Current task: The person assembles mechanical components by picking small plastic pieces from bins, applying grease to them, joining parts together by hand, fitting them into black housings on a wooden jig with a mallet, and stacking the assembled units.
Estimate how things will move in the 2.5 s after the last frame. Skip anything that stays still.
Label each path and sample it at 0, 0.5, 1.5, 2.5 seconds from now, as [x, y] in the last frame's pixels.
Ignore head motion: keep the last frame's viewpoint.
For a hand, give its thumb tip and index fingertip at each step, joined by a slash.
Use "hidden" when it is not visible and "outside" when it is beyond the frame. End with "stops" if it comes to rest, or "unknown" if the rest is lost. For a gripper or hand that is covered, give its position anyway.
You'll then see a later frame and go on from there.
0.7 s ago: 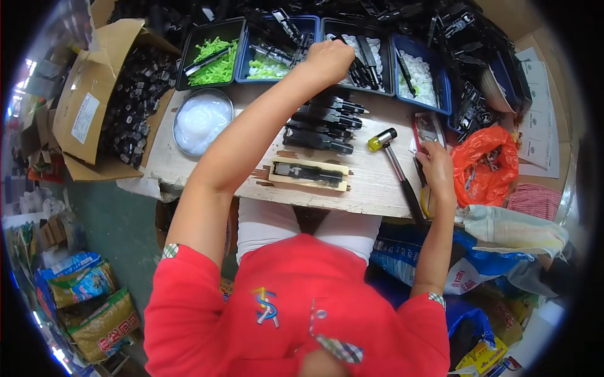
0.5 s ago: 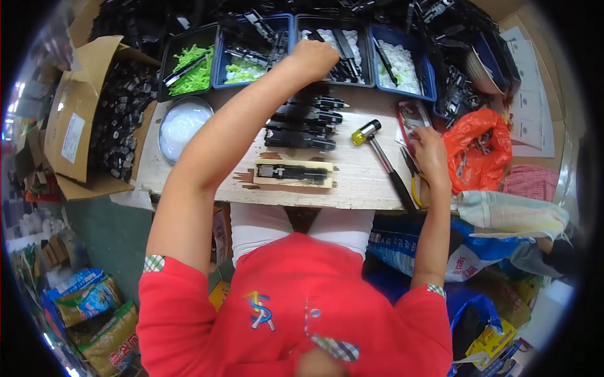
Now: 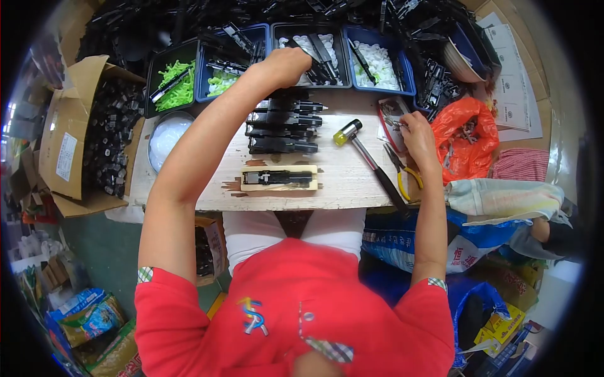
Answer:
small metal spring: hidden hidden [289, 178] [266, 179]
left hand: [289, 73]/[295, 73] [289, 67]/[292, 66] [268, 192]/[266, 186] [260, 185]/[261, 180]
right hand: [405, 126]/[403, 120] [396, 113]/[393, 106] [297, 169]/[293, 169] [274, 185]/[271, 179]

